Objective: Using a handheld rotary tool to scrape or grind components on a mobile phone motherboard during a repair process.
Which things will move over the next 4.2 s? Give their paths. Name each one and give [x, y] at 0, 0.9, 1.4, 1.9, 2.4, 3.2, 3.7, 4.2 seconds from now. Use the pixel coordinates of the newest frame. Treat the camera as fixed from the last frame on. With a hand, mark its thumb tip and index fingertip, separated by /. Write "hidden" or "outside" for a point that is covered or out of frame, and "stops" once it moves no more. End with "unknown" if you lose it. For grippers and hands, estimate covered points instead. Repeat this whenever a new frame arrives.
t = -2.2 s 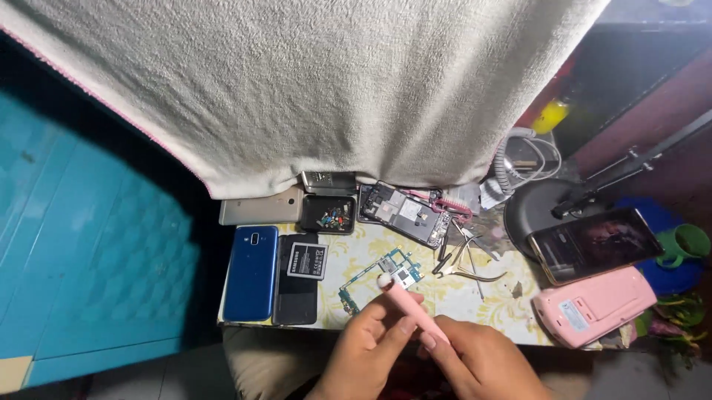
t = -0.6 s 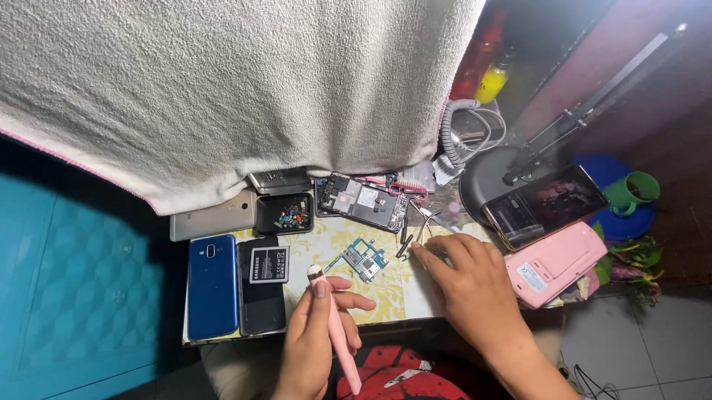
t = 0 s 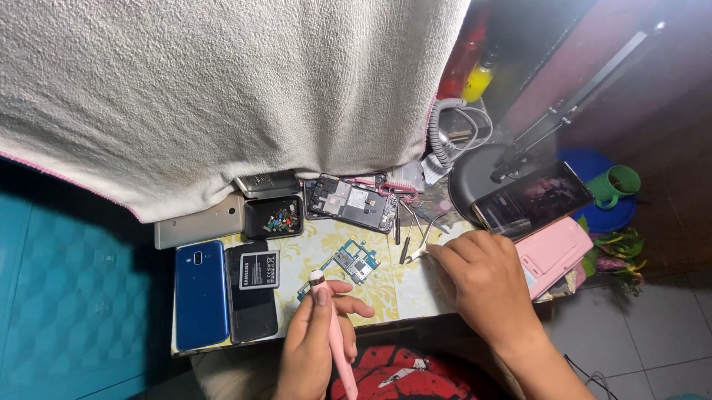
pink handheld rotary tool: [335, 336] [374, 318] [389, 318] [389, 316] [390, 318] [367, 299] stops
left hand: [320, 289]/[350, 292] [372, 271]/[395, 276] [396, 273]/[417, 283] [398, 273]/[419, 282] [400, 275]/[418, 283] [375, 278]/[396, 264] [370, 279]/[386, 276] [370, 276]/[386, 280]
right hand: [437, 261]/[433, 252] [455, 234]/[440, 219] [445, 231]/[425, 219] [439, 223]/[428, 210] [423, 209]/[430, 217] [400, 249]/[397, 236] [389, 248]/[396, 235] [381, 252]/[376, 248]

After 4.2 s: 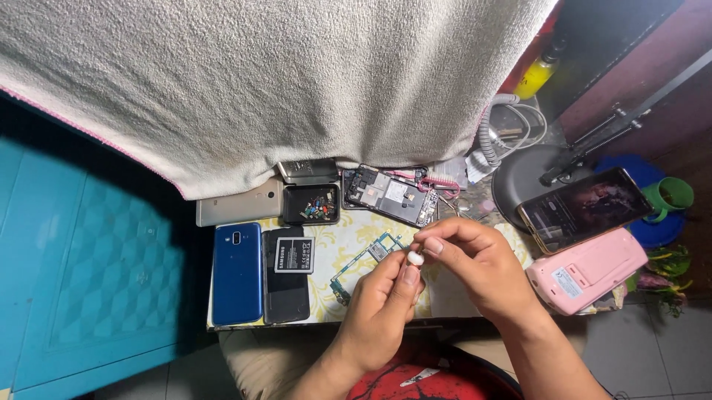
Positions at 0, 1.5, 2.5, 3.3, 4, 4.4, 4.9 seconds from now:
pink handheld rotary tool: [405, 289] [401, 299] [397, 289] [389, 314] [428, 297] [438, 297] [437, 304]
small pink brush: [437, 182] [462, 201] [438, 235] [441, 176] [432, 173] stops
thin metal grinding bit: [419, 248] [414, 236] [410, 244] [399, 240] [390, 237] [406, 242] [424, 247]
left hand: [415, 268]/[429, 274] [410, 262]/[418, 237] [406, 266]/[414, 242] [403, 284]/[417, 264] [421, 297]/[445, 273] [434, 303]/[452, 271] [441, 326]/[460, 287]
right hand: [426, 245]/[420, 242] [463, 211]/[475, 232] [439, 242]/[457, 257] [458, 202]/[452, 181] [437, 322]/[433, 310] [455, 307]/[446, 348] [462, 316]/[440, 348]

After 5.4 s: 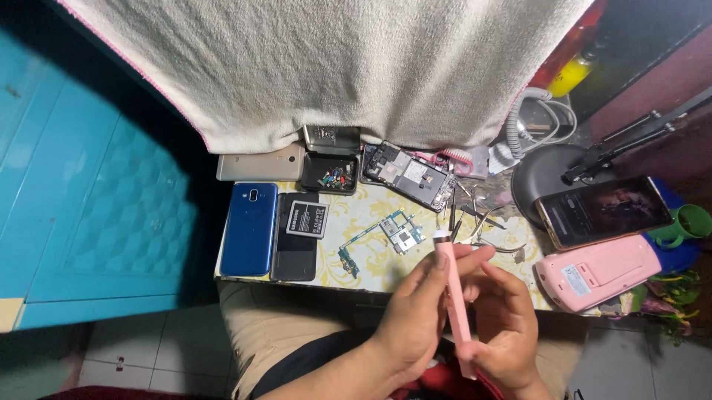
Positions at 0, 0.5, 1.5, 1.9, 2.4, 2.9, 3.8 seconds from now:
pink handheld rotary tool: [456, 304] [513, 280] [503, 284] [501, 283] [466, 263] [469, 256] [488, 272]
blue-green phone motherboard: [387, 236] [387, 236] [401, 242] [398, 235] [403, 217] [396, 214] [386, 214]
thin metal grinding bit: [437, 223] [466, 207] [444, 226] [447, 225] [417, 213] [417, 213] [424, 234]
left hand: [434, 248]/[460, 250] [440, 278]/[449, 257] [399, 266]/[405, 224] [392, 256]/[391, 216] [399, 240]/[408, 223] [395, 248]/[414, 230] [403, 251]/[411, 231]
right hand: [479, 357]/[487, 269] [499, 277]/[500, 236] [483, 270]/[469, 234] [478, 267]/[464, 239] [447, 245]/[438, 229] [451, 236]/[439, 229] [463, 256]/[450, 247]

